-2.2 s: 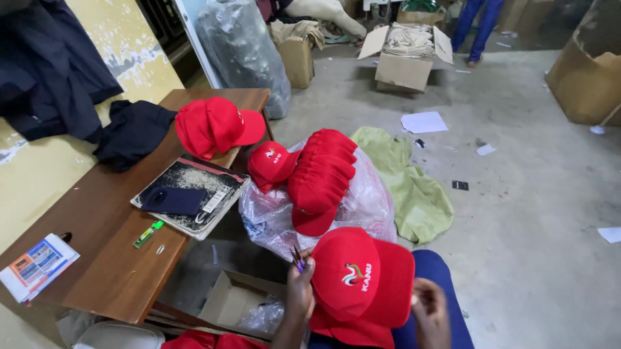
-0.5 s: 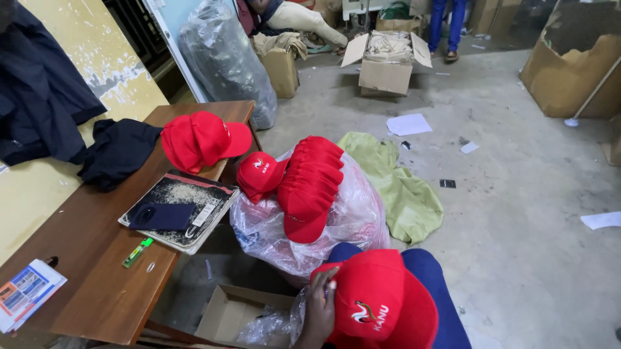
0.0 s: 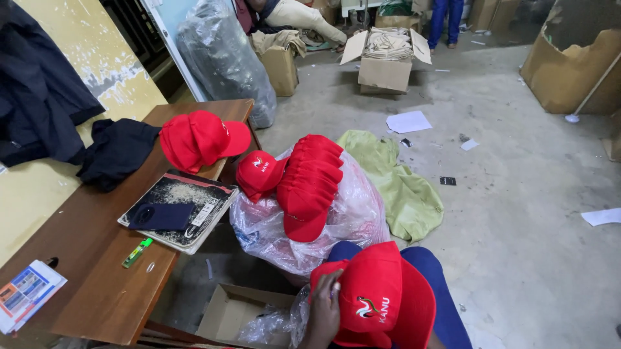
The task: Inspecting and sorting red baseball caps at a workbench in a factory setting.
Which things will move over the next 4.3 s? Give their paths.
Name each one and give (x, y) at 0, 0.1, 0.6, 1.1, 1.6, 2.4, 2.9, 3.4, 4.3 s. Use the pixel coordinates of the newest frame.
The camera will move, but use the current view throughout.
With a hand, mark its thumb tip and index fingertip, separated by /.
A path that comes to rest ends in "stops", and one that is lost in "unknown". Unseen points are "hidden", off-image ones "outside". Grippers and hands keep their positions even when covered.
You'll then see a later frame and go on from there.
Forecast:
red KANU baseball cap: (380, 296) (376, 297) (372, 299) (363, 301) (369, 297) (353, 306) (354, 302) (349, 303) (348, 303)
purple thread snips: hidden hidden (320, 287) (319, 282) (319, 286) (333, 304) (341, 314) (347, 314) (348, 313)
left hand: (336, 283)/(341, 268) (339, 284)/(346, 274) (329, 282)/(337, 271) (330, 279)/(340, 271) (326, 276)/(337, 265) (316, 300)/(320, 294) (349, 318)/(341, 289) (350, 320)/(348, 295) (352, 318)/(348, 291)

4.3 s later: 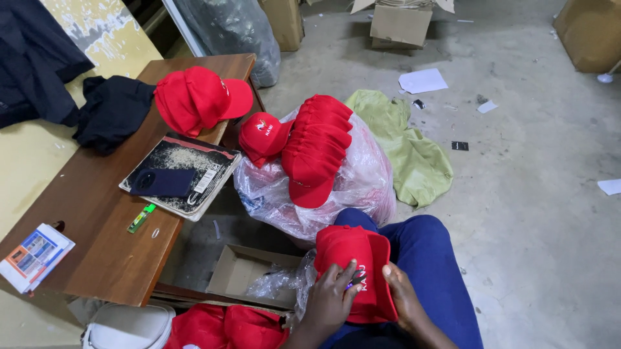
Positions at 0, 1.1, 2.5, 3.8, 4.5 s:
left hand: (358, 286)/(355, 259) (357, 296)/(360, 277) (355, 290)/(363, 277) (346, 285)/(351, 271) (345, 285)/(351, 275)
right hand: (384, 267)/(366, 259) (392, 259)/(366, 256) (394, 260)/(370, 253) (388, 263)/(362, 257) (384, 266)/(365, 253)

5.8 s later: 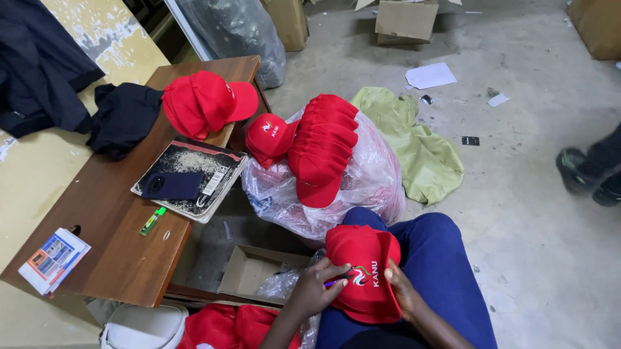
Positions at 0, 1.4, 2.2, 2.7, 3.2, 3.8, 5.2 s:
red KANU baseball cap: (364, 271) (363, 273) (369, 263) (309, 248) (207, 330) stops
red KANU baseball cap: hidden hidden (372, 306) (367, 271) (362, 266) (365, 269) (368, 255)
purple thread snips: (337, 280) (342, 275) (309, 261) (275, 238) (310, 234) (342, 231) (325, 229)
left hand: (345, 281)/(349, 266) (343, 279)/(350, 267) (328, 259)/(326, 247) (286, 229)/(296, 233) (240, 314)/(240, 320) (346, 227)/(350, 224) (329, 229)/(337, 225)
right hand: (385, 271)/(367, 253) (385, 274)/(368, 253) (411, 281)/(391, 259) (382, 283)/(380, 261) (374, 302)/(372, 279) (391, 300)/(374, 291) (412, 240)/(395, 237)

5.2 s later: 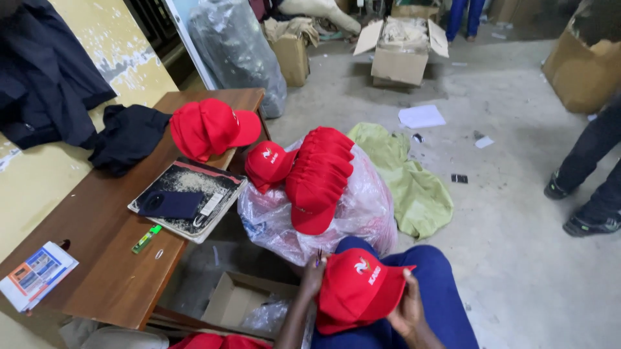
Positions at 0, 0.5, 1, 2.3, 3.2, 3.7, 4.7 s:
red KANU baseball cap: (361, 285) (371, 291) (372, 286) stops
purple thread snips: (319, 257) (306, 276) (343, 289) (343, 290) (351, 295) (353, 294) (357, 293)
left hand: (324, 256)/(332, 253) (311, 268)/(314, 271) (343, 295)/(346, 271) (342, 294)/(349, 276) (357, 305)/(360, 287) stops
right hand: (405, 271)/(388, 267) (406, 293)/(382, 279) (390, 323)/(374, 293) (390, 338)/(373, 295) (390, 307)/(373, 280) (389, 306)/(373, 280) (387, 312)/(373, 281)

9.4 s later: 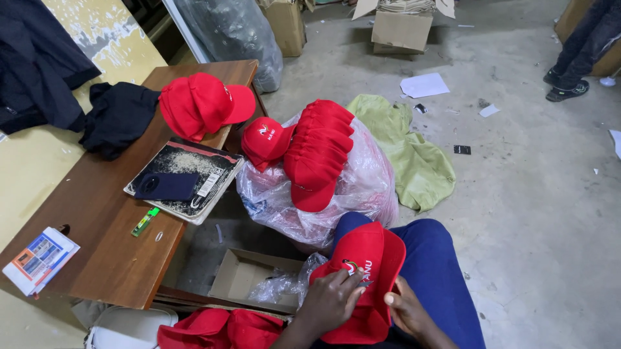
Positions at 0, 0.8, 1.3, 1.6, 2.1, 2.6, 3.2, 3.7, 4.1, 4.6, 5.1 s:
red KANU baseball cap: (364, 267) (364, 268) (364, 268) (366, 269) (367, 270) (367, 271) (369, 269) (370, 268) (377, 269) stops
purple thread snips: (360, 281) (361, 277) (359, 277) (361, 277) (362, 285) (357, 279) (363, 279) (361, 283) (341, 315) hidden hidden
left hand: (362, 289)/(363, 271) (361, 286)/(364, 269) (360, 282)/(365, 268) (360, 281)/(366, 267) (363, 292)/(363, 274) (361, 290)/(363, 272) (363, 285)/(367, 271) (365, 289)/(366, 272) (356, 330)/(368, 331) (347, 279)/(344, 251) (338, 287)/(349, 259)
right hand: (383, 295)/(366, 269) (383, 291)/(363, 267) (384, 291)/(364, 268) (388, 285)/(367, 262) (388, 285)/(366, 265) (388, 284)/(368, 265) (390, 280)/(371, 264) (391, 287)/(368, 265) (397, 310)/(373, 276) (390, 313)/(375, 273) (384, 321)/(370, 283)

